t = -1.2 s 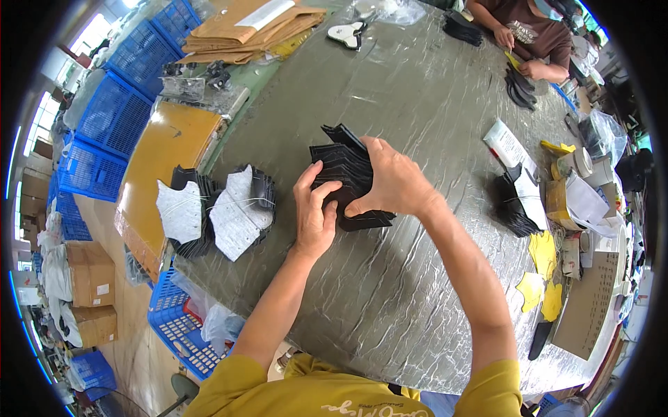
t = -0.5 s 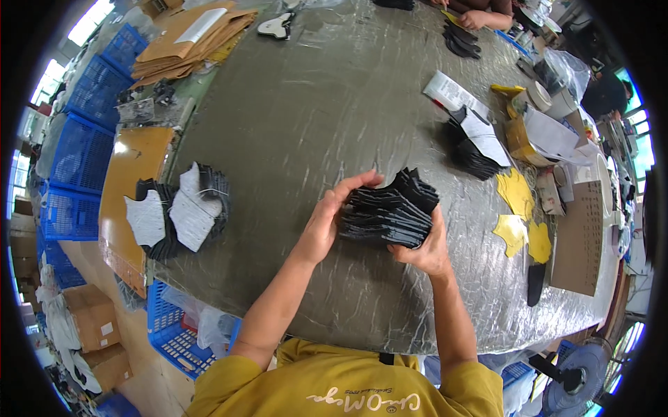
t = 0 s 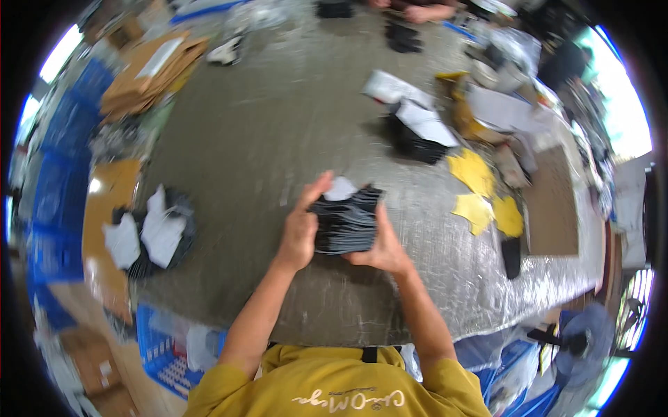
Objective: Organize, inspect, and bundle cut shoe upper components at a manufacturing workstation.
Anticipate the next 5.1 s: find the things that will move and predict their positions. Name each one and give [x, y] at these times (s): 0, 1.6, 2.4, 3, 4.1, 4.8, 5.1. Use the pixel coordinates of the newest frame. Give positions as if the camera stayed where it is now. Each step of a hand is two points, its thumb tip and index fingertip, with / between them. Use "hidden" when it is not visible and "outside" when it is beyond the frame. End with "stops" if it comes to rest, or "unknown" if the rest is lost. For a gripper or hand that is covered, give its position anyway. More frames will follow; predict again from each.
stack of black shoe upper pieces: [345, 221] [391, 229] [397, 263] [405, 256] [370, 267] [385, 252] [383, 255]
left hand: [308, 217]/[321, 178] [357, 207]/[365, 206] [391, 215]/[398, 214] [380, 232]/[376, 233] [362, 261]/[359, 243] [344, 236]/[348, 232] [359, 270]/[355, 251]
right hand: [341, 254]/[357, 196] [398, 270]/[396, 220] [419, 294]/[392, 252] [422, 288]/[398, 247] [386, 298]/[402, 232] [393, 256]/[391, 234] [389, 258]/[388, 237]

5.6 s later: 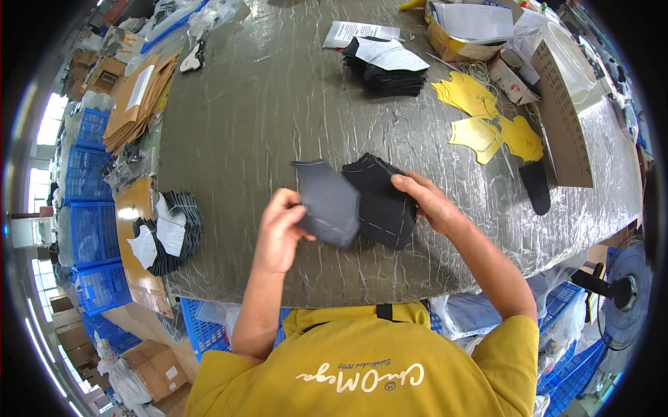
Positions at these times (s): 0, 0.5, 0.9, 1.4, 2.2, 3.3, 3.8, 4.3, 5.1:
stack of black shoe upper pieces: [382, 202] [376, 202] [377, 206] [379, 204] [375, 203] [434, 189] [494, 230] [473, 217] [429, 190]
black shoe upper piece with white backing: [328, 203] [368, 196] [373, 200] [374, 209] [372, 214] [436, 227] [462, 240] [483, 251] hidden
left hand: [299, 207]/[297, 204] [392, 225]/[388, 212] [352, 227]/[348, 187] [361, 255]/[360, 222] [350, 219]/[334, 180] [410, 182]/[420, 159] [484, 118]/[483, 115] [448, 195]/[455, 184] [221, 209]/[238, 224]
right hand: [392, 181]/[404, 178] [400, 183]/[396, 183] [382, 212]/[391, 186] [387, 203]/[392, 184] [384, 221]/[391, 177] [448, 229]/[447, 178] [462, 219]/[474, 208] [471, 226]/[457, 187] [378, 216]/[381, 185]

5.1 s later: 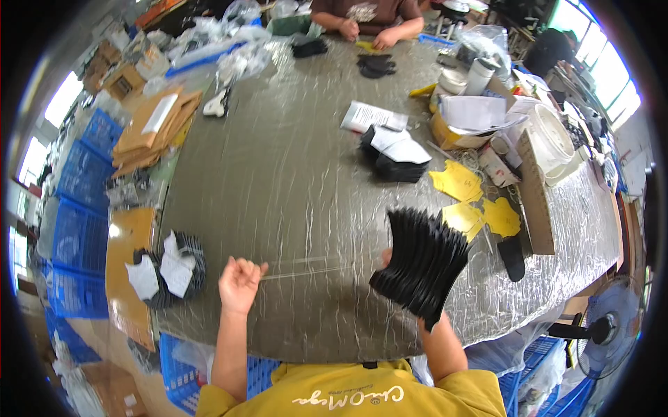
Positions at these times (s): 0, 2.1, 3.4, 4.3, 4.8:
stack of black shoe upper pieces: [422, 264] [373, 261] [349, 230] [369, 235] [367, 204]
black shoe upper piece with white backing: hidden [389, 292] [346, 248] [374, 243] [379, 211]
pale rubber band: [311, 268] [356, 280] [369, 235] [372, 232] [378, 202]
left hand: [234, 259]/[249, 275] [279, 264]/[306, 248] [353, 263]/[361, 252] [331, 249]/[337, 232] [338, 223]/[340, 212]
right hand: [376, 284]/[381, 257] [397, 292]/[373, 235] [353, 257]/[373, 213] [381, 244]/[373, 233] [382, 215]/[379, 211]

